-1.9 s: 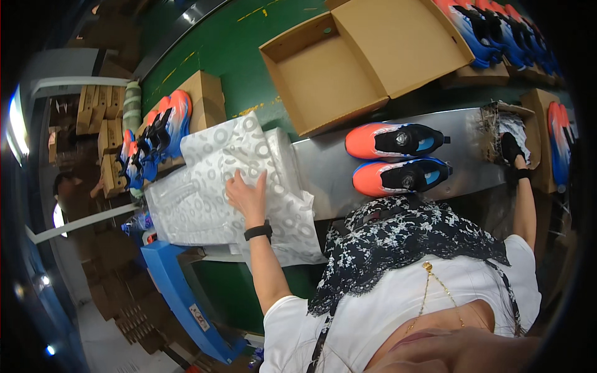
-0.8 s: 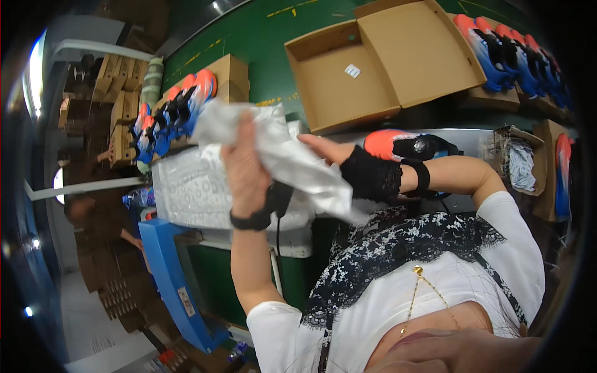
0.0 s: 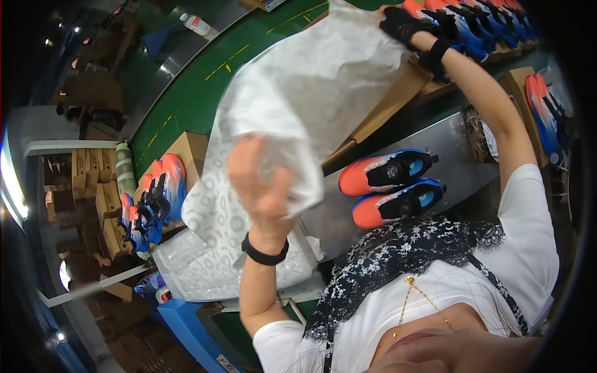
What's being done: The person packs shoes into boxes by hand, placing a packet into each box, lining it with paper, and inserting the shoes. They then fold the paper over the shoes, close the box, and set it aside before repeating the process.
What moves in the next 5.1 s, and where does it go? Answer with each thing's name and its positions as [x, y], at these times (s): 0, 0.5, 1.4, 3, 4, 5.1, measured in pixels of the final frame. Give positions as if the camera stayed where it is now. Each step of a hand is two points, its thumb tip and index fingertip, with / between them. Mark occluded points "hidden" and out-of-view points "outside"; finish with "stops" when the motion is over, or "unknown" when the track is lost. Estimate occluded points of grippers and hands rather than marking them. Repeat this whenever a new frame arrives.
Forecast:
brown cardboard shoebox: [382, 107] [382, 107] [382, 107] [382, 107] [316, 105] [310, 120]
orange and blue sneaker: [397, 204] [397, 204] [390, 210] [384, 178] [290, 112] hidden
white patterned tissue sheet: [303, 103] [338, 109] [338, 94] [323, 98] [329, 92] hidden
white patterned tissue sheet: hidden [213, 240] [228, 222] stops
left hand: [274, 166]/[271, 171] [201, 289]/[195, 290] [258, 147]/[267, 154] [310, 157]/[289, 135] [291, 115]/[305, 121] [276, 148]/[291, 145]
right hand: [379, 22]/[383, 17] [399, 25]/[397, 6] [421, 222]/[426, 215] [415, 198]/[394, 168] [360, 135]/[360, 136] [366, 140]/[349, 128]

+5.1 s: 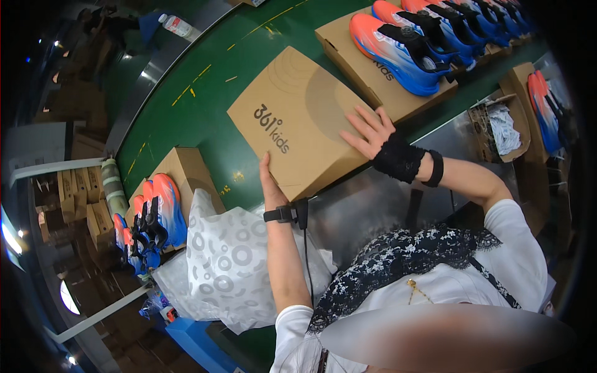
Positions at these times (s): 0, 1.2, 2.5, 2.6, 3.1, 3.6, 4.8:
brown cardboard shoebox: [300, 123] [234, 325] hidden hidden hidden hidden hidden
orange and blue sneaker: [396, 56] [348, 152] [355, 179] stops
orange and blue sneaker: [422, 34] [357, 193] [374, 209] stops
white patterned tissue sheet: [233, 266] [233, 266] [233, 266] [233, 266] [242, 246] [226, 251] [328, 98]
left hand: [266, 156]/[281, 150] [199, 287]/[202, 282] [256, 212]/[268, 209] [244, 234]/[255, 233] [242, 302]/[249, 290] [193, 244]/[172, 248] [287, 149]/[255, 138]
right hand: [361, 141]/[343, 130] [401, 181]/[404, 171] [481, 142]/[478, 137] [479, 139]/[475, 135] [442, 144]/[435, 136] [448, 110]/[449, 86] [335, 88]/[331, 80]

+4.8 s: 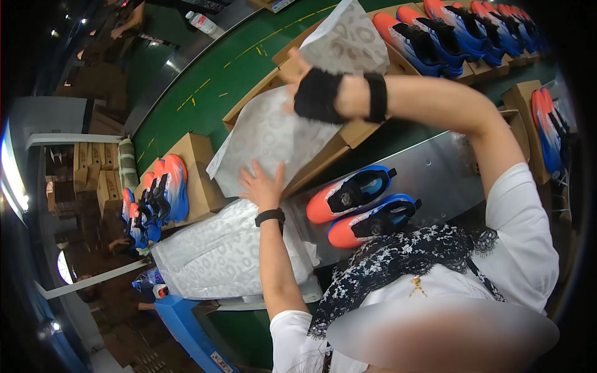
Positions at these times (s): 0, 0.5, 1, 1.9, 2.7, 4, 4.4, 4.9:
brown cardboard shoebox: [336, 131] [336, 131] [336, 131] [336, 131] [318, 96] [304, 121] [306, 124] [313, 116]
orange and blue sneaker: [372, 221] [372, 221] [361, 221] [347, 192] [271, 139] hidden hidden hidden
white patterned tissue sheet: [294, 117] [334, 108] [338, 102] [323, 96] [339, 81] hidden hidden hidden
left hand: [282, 169]/[253, 162] [241, 177]/[215, 188] [218, 180]/[223, 176] [312, 151]/[302, 129] [245, 146]/[260, 138] [235, 161]/[254, 156] [273, 154]/[289, 160] [278, 141]/[290, 138]
right hand: [303, 108]/[299, 100] [419, 87]/[411, 79] [385, 222]/[389, 217] [376, 200]/[356, 171] [378, 108]/[373, 109] [357, 143]/[335, 133] [362, 147]/[338, 140] [354, 147]/[337, 132]

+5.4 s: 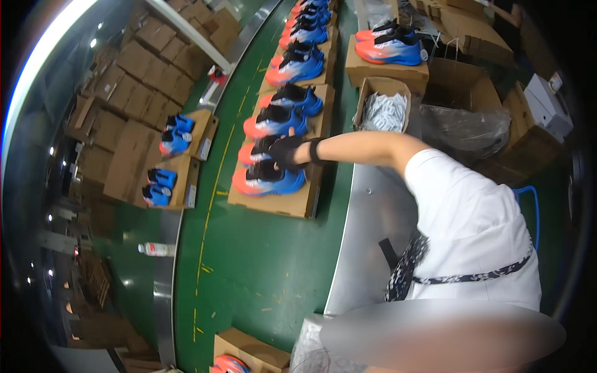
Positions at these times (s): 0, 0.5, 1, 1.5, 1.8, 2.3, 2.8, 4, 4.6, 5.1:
brown cardboard shoebox: [272, 191] [272, 191] [280, 172] [300, 107] [310, 68] [315, 115] [319, 131] stops
orange and blue sneaker: [269, 179] [297, 221] [364, 230] [364, 230] [364, 230] [364, 230] [365, 224] [375, 159] stops
orange and blue sneaker: [264, 151] [325, 245] [392, 227] stops
white patterned tissue sheet: hidden hidden hidden hidden hidden hidden hidden [348, 329] [310, 213] [320, 140]
left hand: [260, 324]/[265, 303] [263, 350]/[264, 338] [271, 209]/[266, 216] [297, 154]/[288, 159] [297, 102]/[294, 115] [308, 239]/[301, 244] [344, 264]/[337, 269] [354, 331]/[348, 340] [274, 203]/[272, 203] [319, 224]/[296, 231]
right hand: [272, 162]/[274, 155] [341, 225]/[341, 217] [372, 194]/[362, 191] [334, 147]/[324, 143] [330, 110]/[318, 97] [352, 86]/[351, 93] [376, 129]/[376, 128] [341, 159]/[338, 163] [365, 184]/[327, 187] [316, 69]/[319, 65]

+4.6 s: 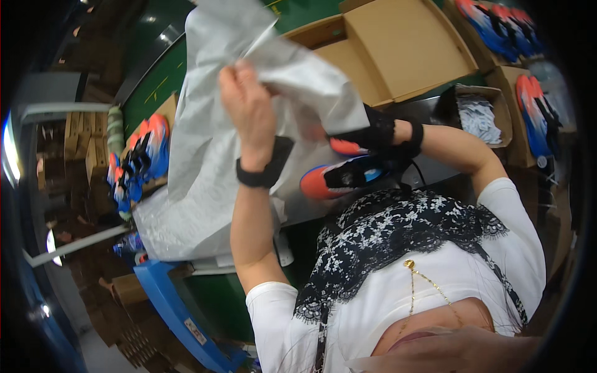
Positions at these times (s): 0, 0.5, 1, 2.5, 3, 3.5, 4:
brown cardboard shoebox: [373, 58] [373, 58] [373, 58] [373, 58] [373, 58] [373, 58] [336, 60]
orange and blue sneaker: [353, 145] [353, 145] [386, 135] [309, 92] [302, 89] hidden hidden
orange and blue sneaker: [347, 177] [347, 177] [347, 177] [347, 177] [396, 146] [307, 70] [345, 62]
white patterned tissue sheet: [247, 107] [368, 70] [367, 63] [379, 58] stops
left hand: [245, 66]/[251, 63] [290, 115]/[270, 98] [291, 107]/[301, 111] [343, 123]/[342, 116] [374, 160]/[367, 138] [302, 81]/[312, 84] [281, 91]/[293, 93]
right hand: [328, 144]/[305, 104] [452, 38]/[461, 42] [407, 179]/[405, 165] [402, 122]/[408, 111] [406, 175]/[389, 143] [389, 149]/[382, 133] [392, 103]/[394, 82]

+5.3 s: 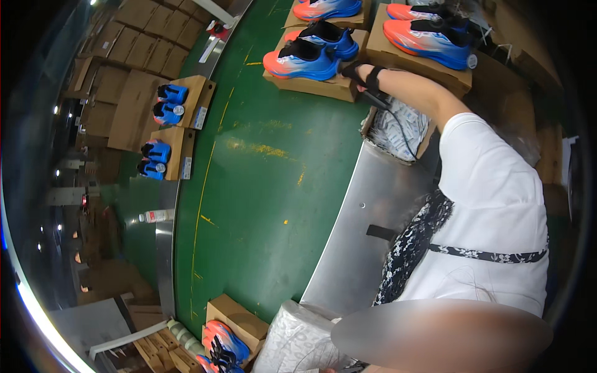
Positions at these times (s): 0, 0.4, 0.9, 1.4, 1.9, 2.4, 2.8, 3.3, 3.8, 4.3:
brown cardboard shoebox: [315, 75] [304, 153] [280, 187] [280, 187] [280, 187] [280, 187] [269, 196] [284, 184] [282, 196] [282, 196]
orange and blue sneaker: [301, 62] [301, 62] [274, 200] [268, 205] [274, 230] [332, 284] [332, 284] [332, 284] [327, 280] [339, 243]
orange and blue sneaker: [322, 40] [322, 40] [288, 170] [285, 174] [284, 192] [353, 241] stops
small white desiccant packet: hidden hidden hidden hidden hidden hidden hidden hidden [322, 160] [290, 211]
left hand: [277, 344]/[279, 332] [285, 309]/[282, 303] [281, 205]/[260, 201] [237, 199]/[239, 196] [275, 240]/[257, 236] [332, 302]/[315, 292] [303, 240]/[280, 234] [301, 256]/[297, 254] [322, 295]/[328, 290] [300, 309]/[296, 306]
right hand: [332, 80]/[342, 86] [331, 187]/[338, 189] [290, 172]/[271, 160] [247, 166]/[253, 160] [312, 176]/[280, 167] [353, 213]/[333, 219] [312, 207]/[289, 188] [385, 144]/[375, 134] [327, 165]/[331, 162] [322, 217]/[319, 213]

